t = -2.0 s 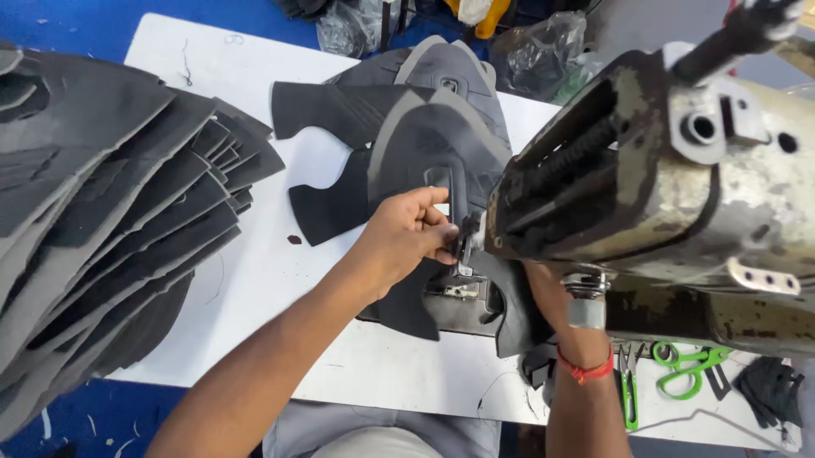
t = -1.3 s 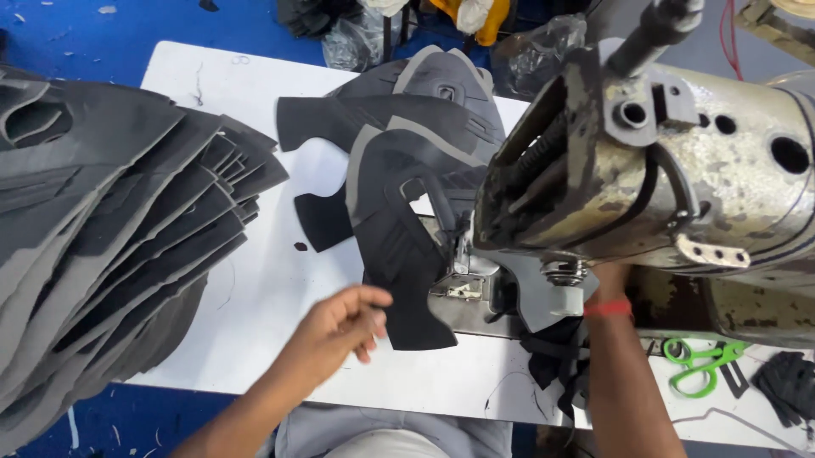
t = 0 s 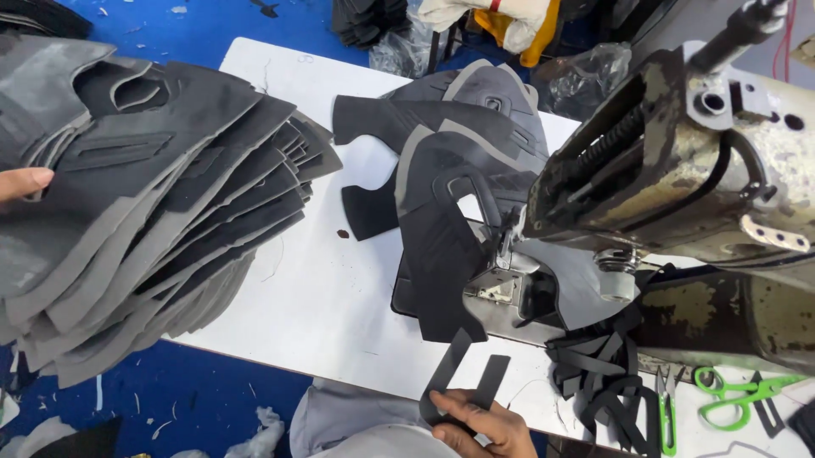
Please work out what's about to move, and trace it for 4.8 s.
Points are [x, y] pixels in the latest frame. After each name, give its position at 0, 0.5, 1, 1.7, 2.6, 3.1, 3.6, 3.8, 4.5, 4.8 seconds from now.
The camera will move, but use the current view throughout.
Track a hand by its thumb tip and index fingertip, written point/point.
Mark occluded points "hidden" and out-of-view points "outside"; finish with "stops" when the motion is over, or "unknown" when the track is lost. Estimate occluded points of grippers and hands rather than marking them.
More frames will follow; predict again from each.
dark grey shoe upper: hidden hidden [319, 389] [485, 302] [481, 296] [476, 295] [480, 294] [482, 297] [480, 291] [480, 286]
black U-shaped strip: [456, 388] [432, 393] hidden hidden [526, 351] [503, 328] [509, 327] [510, 327] [511, 317] [507, 295]
right hand: [437, 434]/[437, 399] [414, 439]/[403, 409] unknown

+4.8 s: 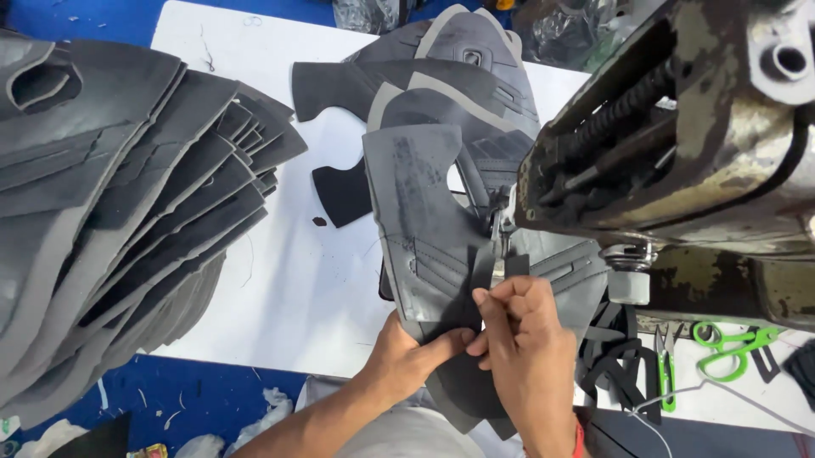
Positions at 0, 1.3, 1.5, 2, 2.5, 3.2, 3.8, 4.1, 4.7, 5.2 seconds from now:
dark grey shoe upper: [452, 114] [452, 114] [452, 114] [368, 209] outside [401, 84] stops
dark grey shoe upper: [458, 274] [466, 249] [470, 245] [466, 249] [461, 245] [462, 247] [461, 208] [466, 211] [485, 205] [481, 221]
black U-shaped strip: [490, 280] [492, 255] [494, 264] [493, 267] [484, 263] [485, 252] [487, 206] [488, 208] [500, 197] hidden
left hand: [463, 336]/[466, 322] [478, 300]/[482, 290] [482, 299]/[485, 279] [481, 293]/[486, 268] [475, 291]/[478, 270] [478, 286]/[481, 261] [486, 248]/[488, 228] [481, 254]/[451, 206] [488, 218]/[463, 161] [503, 196]/[541, 168]
right hand: [479, 299]/[495, 298] [493, 252]/[509, 258] [547, 229]/[548, 220] [463, 96]/[479, 94] outside [526, 273]/[490, 235] [514, 268]/[513, 237] [507, 268]/[517, 243] [505, 252]/[517, 234] [502, 249]/[525, 237]

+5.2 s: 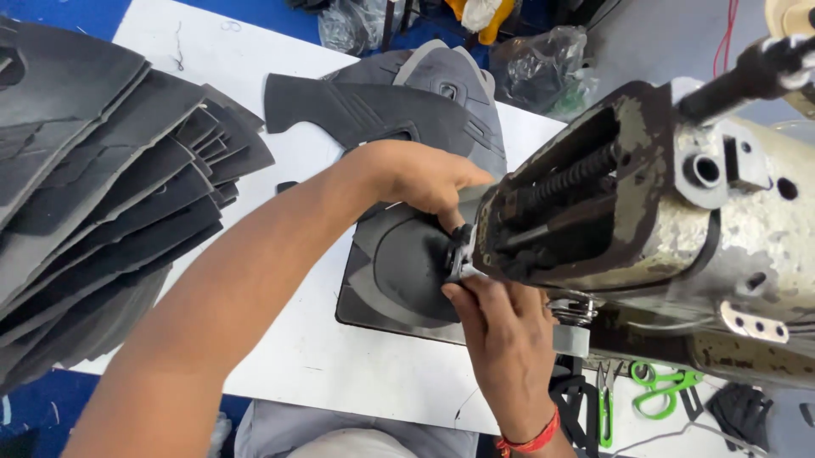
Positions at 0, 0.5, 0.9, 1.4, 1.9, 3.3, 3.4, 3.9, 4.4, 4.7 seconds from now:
dark grey shoe upper: [433, 261] [444, 281] [430, 278] [444, 291] [429, 290] [420, 286] [423, 281] [414, 254] [404, 258] [407, 284]
black U-shaped strip: hidden hidden hidden hidden hidden [443, 261] [443, 260] [422, 222] [405, 223] [428, 250]
left hand: [457, 238]/[494, 215] [376, 211]/[414, 223] [431, 304]/[432, 293] [437, 283]/[439, 261] [442, 251]/[445, 224] [432, 265]/[430, 205] [435, 257]/[431, 197] [407, 246]/[403, 202] [353, 220]/[286, 149] [412, 243]/[422, 226]
right hand: [450, 292]/[471, 282] [452, 306]/[468, 284] [455, 306]/[455, 278] [460, 303]/[464, 276] [448, 315]/[460, 282] [444, 312]/[457, 284] [447, 311]/[459, 283] [449, 322]/[461, 291] [455, 333]/[465, 295] [470, 327]/[470, 290]

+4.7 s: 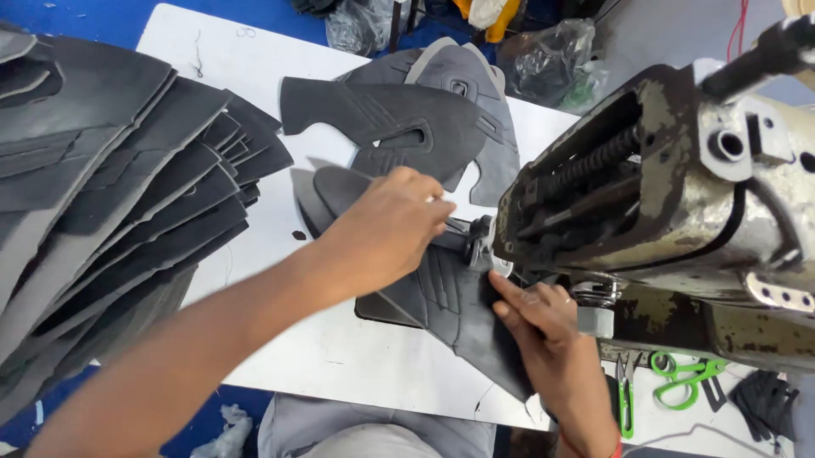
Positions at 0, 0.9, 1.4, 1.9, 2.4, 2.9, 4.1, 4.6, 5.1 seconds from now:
dark grey shoe upper: [433, 270] [461, 313] [453, 307] [446, 283] [448, 258] [425, 238] [435, 301] [459, 285] [461, 266]
black U-shaped strip: [452, 237] [454, 308] [461, 277] [463, 229] [448, 217] [417, 223] [444, 314] [451, 280] [459, 259]
left hand: [437, 230]/[446, 213] [460, 293]/[447, 261] [452, 298]/[419, 287] [439, 282]/[430, 278] [447, 270]/[439, 264] [456, 276]/[442, 259] [458, 263]/[446, 270] [447, 316]/[451, 278] [455, 293]/[465, 249]
right hand: [496, 310]/[495, 274] [433, 378]/[490, 310] [443, 355]/[497, 294] [445, 325]/[504, 276] [475, 286]/[497, 249] [515, 258]/[513, 248] [457, 366]/[484, 308] [501, 340]/[505, 296] [501, 347]/[525, 304]

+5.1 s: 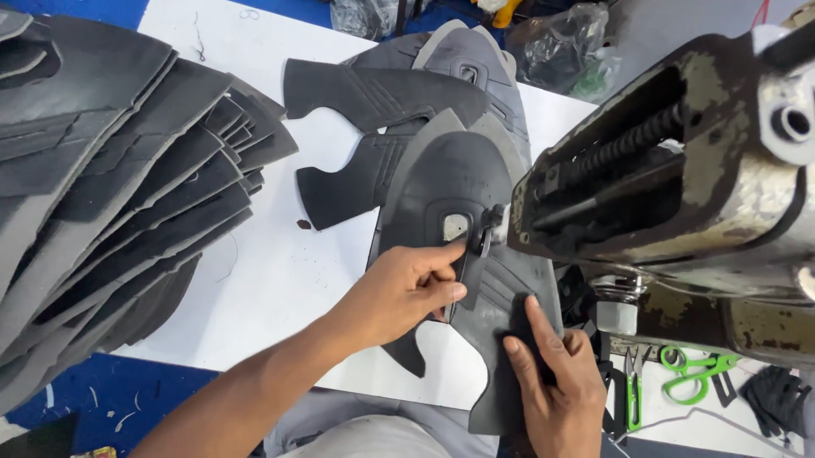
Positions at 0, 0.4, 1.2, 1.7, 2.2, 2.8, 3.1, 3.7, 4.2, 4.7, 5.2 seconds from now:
dark grey shoe upper: [469, 261] [466, 244] [450, 197] [446, 217] stops
black U-shaped strip: [466, 252] [472, 222] [473, 191] [472, 203] stops
left hand: [464, 290]/[475, 243] [465, 267]/[472, 210] [468, 226]/[476, 181] [331, 342]/[330, 330] [333, 356]/[329, 346] [336, 358]/[330, 350] [335, 358]/[329, 350] [331, 355]/[327, 348] [337, 358]/[332, 349] [343, 361]/[337, 354] [344, 349]/[339, 339]
right hand: [510, 345]/[536, 302] [520, 309]/[538, 269] [539, 258]/[552, 247] [443, 390]/[445, 376] [438, 382]/[443, 374] [440, 384]/[444, 376] [440, 381]/[444, 373] [441, 378]/[444, 368] [446, 380]/[448, 371] stops

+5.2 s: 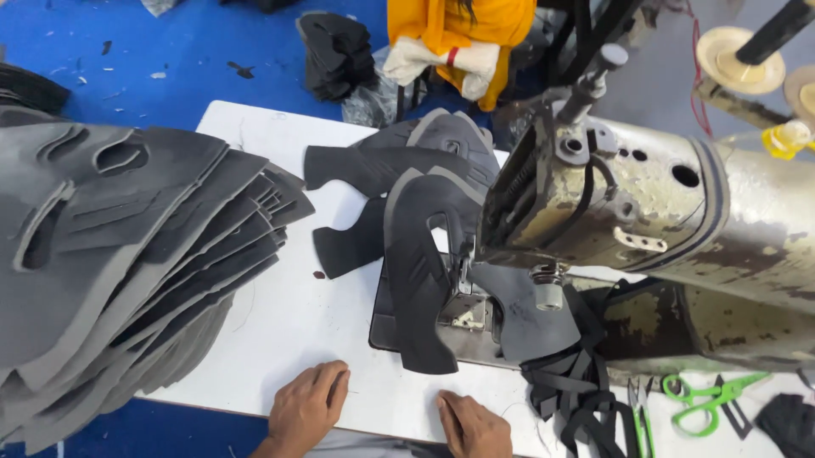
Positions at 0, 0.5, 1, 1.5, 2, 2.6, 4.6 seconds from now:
dark grey shoe upper: [74, 226] [74, 226] [74, 226] [74, 226] [74, 226] [74, 226] [254, 372]
left hand: [345, 377]/[340, 369] [350, 386]/[344, 381] [352, 375]/[334, 392] [355, 372]/[338, 388] [354, 371]/[336, 384] [474, 402]/[489, 365] [75, 417]/[89, 378]
right hand: [442, 404]/[445, 395] [443, 399]/[448, 392] [470, 397]/[470, 391] [574, 307]/[578, 292] [631, 282]/[631, 290] [482, 408]/[486, 392] outside

